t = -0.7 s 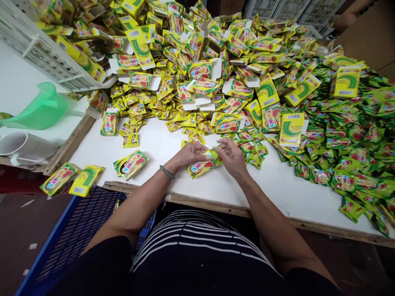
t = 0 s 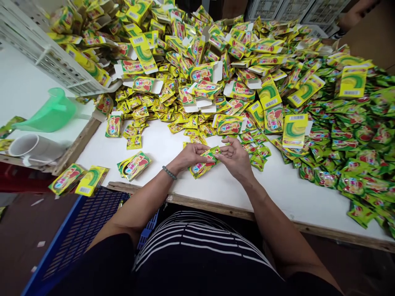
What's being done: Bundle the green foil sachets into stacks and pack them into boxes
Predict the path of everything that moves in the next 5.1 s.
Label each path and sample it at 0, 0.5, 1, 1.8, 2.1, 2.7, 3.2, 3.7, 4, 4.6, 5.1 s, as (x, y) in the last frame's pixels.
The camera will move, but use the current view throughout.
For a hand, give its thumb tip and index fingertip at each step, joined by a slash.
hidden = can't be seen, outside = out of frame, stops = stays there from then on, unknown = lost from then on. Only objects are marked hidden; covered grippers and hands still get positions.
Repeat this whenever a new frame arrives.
yellow-green carton: (202, 165) (202, 168) (202, 156) (203, 156) (205, 157) (202, 159) (203, 156) (193, 156) (131, 144) (104, 156) (104, 156)
yellow-green carton: (229, 126) (229, 126) (229, 126) (229, 126) (229, 126) (229, 126) (229, 126) (229, 126) (230, 125) (177, 144) (185, 144)
yellow foil sachet bundle: hidden hidden hidden hidden hidden hidden hidden hidden (199, 140) (199, 143) (216, 139)
left hand: (215, 164)/(214, 153) (216, 166)/(216, 156) (209, 144)/(201, 138) (212, 150)/(201, 137) (214, 152)/(207, 141) (210, 149)/(209, 142) (211, 147)/(207, 140) (197, 145)/(198, 144) (145, 143)/(140, 134) (183, 135)/(177, 134) (186, 138)/(183, 133)
right hand: (213, 155)/(221, 143) (210, 162)/(205, 145) (211, 144)/(215, 141) (212, 146)/(208, 142) (212, 145)/(210, 142) (214, 153)/(212, 148) (213, 150)/(208, 146) (204, 147)/(202, 148) (228, 127)/(244, 117) (193, 144)/(204, 144) (220, 135)/(220, 135)

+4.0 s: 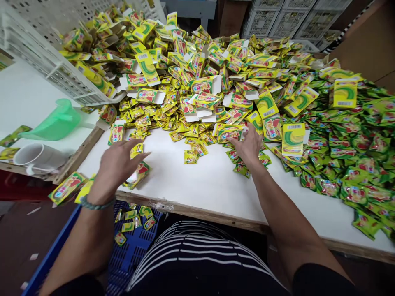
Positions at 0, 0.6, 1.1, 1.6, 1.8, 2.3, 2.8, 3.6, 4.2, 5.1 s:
yellow-green carton: (135, 153) (107, 165) stops
yellow-green carton: (230, 134) (178, 153) (186, 153) (198, 159) (198, 159) (200, 166) (199, 164) (199, 163) (199, 161) (201, 159)
yellow foil sachet bundle: (201, 149) (201, 152) (217, 147) (219, 157) (218, 160) (213, 159) (211, 154) hidden hidden hidden
green foil sachet: hidden hidden hidden hidden hidden (251, 153) (234, 152) (209, 151) hidden hidden
left hand: (148, 152)/(143, 143) (185, 145)/(179, 143) (188, 147)/(185, 143) (202, 153)/(200, 149) (203, 153)/(201, 149) (211, 163)/(208, 157) (208, 158)/(203, 154) (209, 158)/(205, 150) (208, 152)/(203, 143) (206, 153)/(198, 143)
right hand: (229, 136)/(244, 126) (195, 152)/(205, 152) (221, 144)/(222, 144) (226, 149)/(217, 151) (219, 154)/(215, 155) (219, 152)/(220, 147) unknown

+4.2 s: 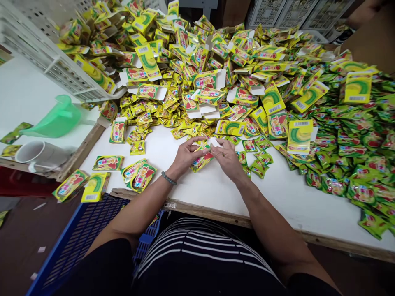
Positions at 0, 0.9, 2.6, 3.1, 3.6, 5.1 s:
yellow-green carton: (202, 159) (203, 157) (113, 152) stops
yellow-green carton: (230, 128) (230, 128) (230, 128) (230, 128) (233, 127) (213, 159)
green and yellow sachet stack: hidden hidden (227, 156) (224, 149) (255, 140) hidden
left hand: (211, 150)/(206, 140) (210, 150)/(201, 141) (201, 158)/(196, 149) (220, 152)/(210, 146) (236, 138)/(232, 130) (220, 159)/(210, 149)
right hand: (211, 148)/(208, 152) (212, 148)/(209, 147) (223, 156)/(229, 156) (224, 148)/(225, 147) (252, 137)/(256, 139) unknown

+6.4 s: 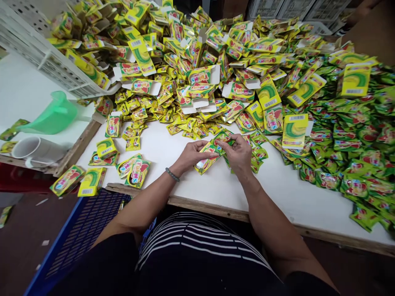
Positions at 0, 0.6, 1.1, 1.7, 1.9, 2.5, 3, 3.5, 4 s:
yellow-green carton: (206, 160) (207, 161) (206, 159) (205, 153) (205, 156) (204, 154) (207, 156) (202, 153) (197, 155)
left hand: (218, 156)/(215, 148) (217, 157)/(215, 148) (216, 155)/(211, 145) (211, 142)/(202, 135) (212, 146)/(209, 141) (210, 145)/(202, 139) (213, 148)/(206, 141) (205, 141)/(201, 137) (205, 141)/(201, 138)
right hand: (217, 141)/(224, 141) (217, 146)/(221, 143) (216, 146)/(217, 140) (213, 145)/(213, 140) (210, 147)/(210, 147) (212, 146)/(208, 141) (215, 146)/(213, 144) (212, 147)/(208, 136) (207, 151)/(202, 145)

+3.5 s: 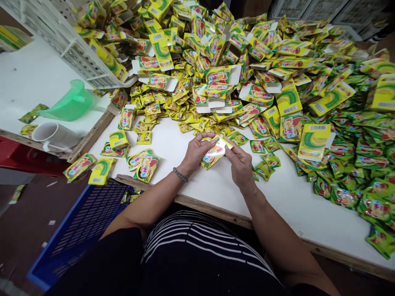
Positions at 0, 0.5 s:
right hand: (225, 149)/(221, 137) (220, 152)/(214, 145)

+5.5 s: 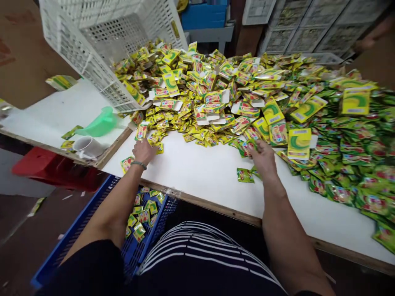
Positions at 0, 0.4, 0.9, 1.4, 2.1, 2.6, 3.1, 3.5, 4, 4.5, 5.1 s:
yellow-green carton: (211, 109) (211, 109) (211, 109) (211, 109) (211, 109) (209, 105) (214, 148) (212, 159) (219, 163) (220, 164) (222, 160)
green and yellow sachet stack: (247, 147) (250, 150) (237, 153) (232, 152) (237, 149) (243, 147) (252, 146) (241, 150) (234, 153) (228, 152) hidden
left hand: (157, 147)/(146, 143) (210, 135)/(205, 130) (220, 147)/(215, 147) (232, 149)/(221, 151) (236, 147)/(227, 146) (208, 115)/(215, 106) (206, 143)/(216, 142) (217, 164)/(210, 154) (229, 161)/(222, 156) (231, 162)/(229, 155) (229, 155)/(222, 146)
right hand: (247, 145)/(248, 141) (249, 146)/(251, 141) (235, 150)/(239, 147) (233, 150)/(237, 147) (232, 149)/(234, 149) (237, 144)/(239, 144) (242, 144)/(244, 145) (235, 147)/(237, 148) (229, 153)/(230, 155) (227, 149)/(229, 152) (228, 147)/(227, 154)

